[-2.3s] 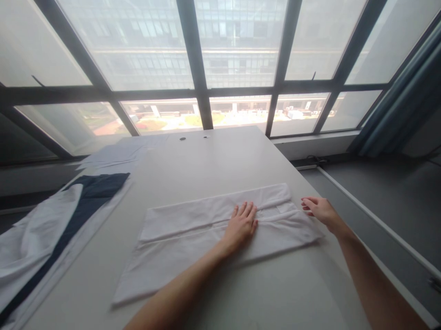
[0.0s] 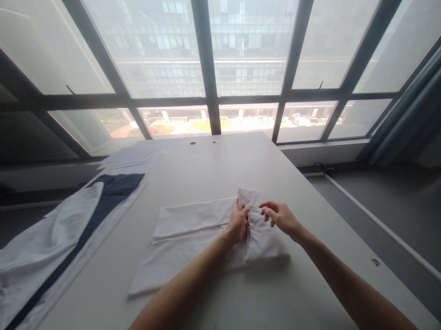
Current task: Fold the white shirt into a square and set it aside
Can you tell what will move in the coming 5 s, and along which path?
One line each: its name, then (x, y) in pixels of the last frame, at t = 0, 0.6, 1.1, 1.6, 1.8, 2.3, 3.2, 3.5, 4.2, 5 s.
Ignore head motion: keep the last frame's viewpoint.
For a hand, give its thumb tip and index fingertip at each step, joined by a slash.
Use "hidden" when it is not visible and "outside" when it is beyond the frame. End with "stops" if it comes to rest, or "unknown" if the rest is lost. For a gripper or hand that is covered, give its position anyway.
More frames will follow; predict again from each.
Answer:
left hand: (253, 205)/(246, 195) (242, 201)/(240, 185) (249, 211)/(251, 199) (249, 212)/(248, 199) (249, 214)/(248, 200) (248, 214)/(248, 199) (241, 205)/(240, 194) (253, 214)/(251, 200) (206, 217)/(203, 204) (148, 241)/(145, 234)
right hand: (263, 210)/(259, 208) (252, 204)/(251, 195) (253, 230)/(251, 211) (259, 223)/(254, 208) (257, 207)/(255, 195) (251, 223)/(253, 206) (251, 235)/(249, 216) (252, 235)/(251, 215) unknown

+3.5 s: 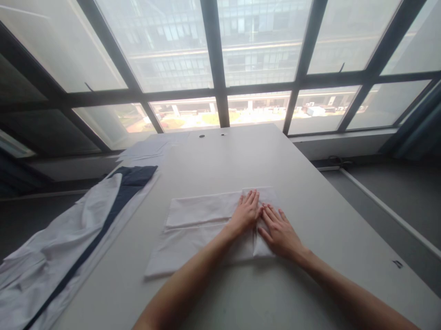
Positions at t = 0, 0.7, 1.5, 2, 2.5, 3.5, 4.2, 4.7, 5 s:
white shirt: (220, 229) (220, 229) (220, 229) (220, 232) (219, 231) (242, 226) stops
left hand: (262, 207)/(259, 193) (215, 209)/(212, 197) (161, 229)/(159, 222) (165, 232)/(164, 236) (171, 221)/(168, 226) (228, 212)/(228, 199) (242, 207)/(238, 194) (239, 220)/(239, 204) (245, 245)/(241, 219)

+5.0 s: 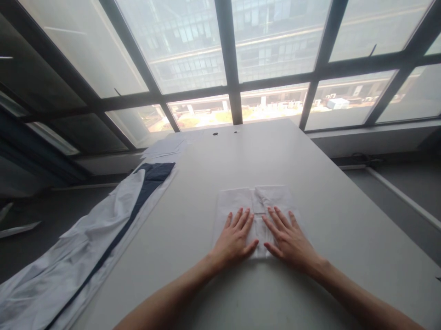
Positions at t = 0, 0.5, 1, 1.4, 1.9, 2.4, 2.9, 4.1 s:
left hand: (258, 242)/(254, 216) (260, 245)/(254, 215) (258, 222)/(255, 203) (251, 206)/(247, 193) (243, 202)/(239, 191) (255, 215)/(255, 200) stops

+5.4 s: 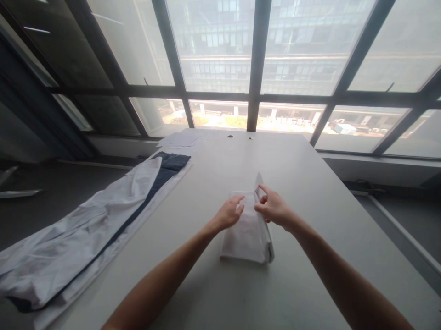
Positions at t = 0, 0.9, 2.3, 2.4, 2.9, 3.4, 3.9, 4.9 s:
white shirt: (249, 227) (249, 232) (268, 230) (268, 228) (268, 228) (268, 228) (272, 221) (302, 183)
left hand: (246, 207)/(247, 199) (230, 205)/(228, 199) (259, 216)/(258, 203) (263, 218)/(263, 205) (255, 218)/(251, 203) (226, 206)/(230, 200) (229, 208)/(231, 202) (231, 211)/(233, 203)
right hand: (252, 209)/(254, 187) (244, 211)/(247, 196) (289, 231)/(281, 231) (285, 219)/(278, 212) (274, 224)/(281, 210) (274, 234)/(269, 219) (268, 238)/(257, 224) (286, 200)/(289, 190)

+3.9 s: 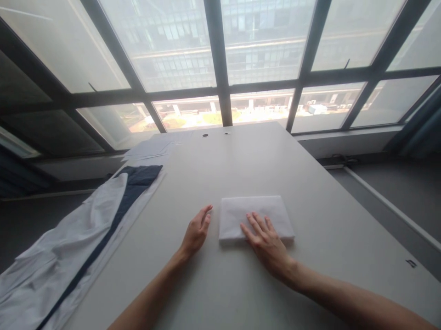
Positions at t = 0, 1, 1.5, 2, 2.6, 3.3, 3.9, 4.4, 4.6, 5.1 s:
white shirt: (255, 218) (280, 172) (283, 155) stops
wrinkled white garment: (68, 238) (68, 238) (68, 238) (68, 238) (68, 238) (68, 238) (68, 238) (68, 238) (68, 238) outside
left hand: (209, 215)/(212, 207) (213, 217)/(215, 208) (212, 218)/(213, 207) (212, 218)/(214, 207) (213, 219)/(216, 209) (219, 223)/(221, 210) (206, 216)/(210, 207) (100, 234)/(74, 227) (92, 247)/(51, 249) (100, 244)/(91, 238)
right hand: (254, 236)/(241, 224) (269, 192)/(270, 180) (274, 163)/(277, 160) (265, 166)/(271, 160) (261, 188)/(263, 181) (262, 207)/(262, 196) stops

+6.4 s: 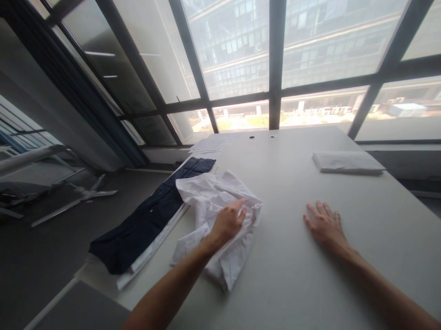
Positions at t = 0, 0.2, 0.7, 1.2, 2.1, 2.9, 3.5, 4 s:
wrinkled white garment: (219, 220) (222, 225) (262, 240) (285, 245) (286, 242) (284, 240) (275, 237) (274, 236)
left hand: (244, 208)/(248, 198) (228, 206)/(229, 197) (269, 231)/(272, 215) (295, 238)/(298, 220) (294, 237)/(297, 220) (281, 224)/(281, 206) (241, 207)/(242, 203) (267, 179)/(270, 175)
right hand: (307, 215)/(309, 205) (307, 215)/(309, 205) (308, 214)/(308, 206) (304, 212)/(298, 210) (313, 207)/(307, 208) (325, 207)/(322, 201) (321, 207)/(320, 199) (321, 208)/(320, 198)

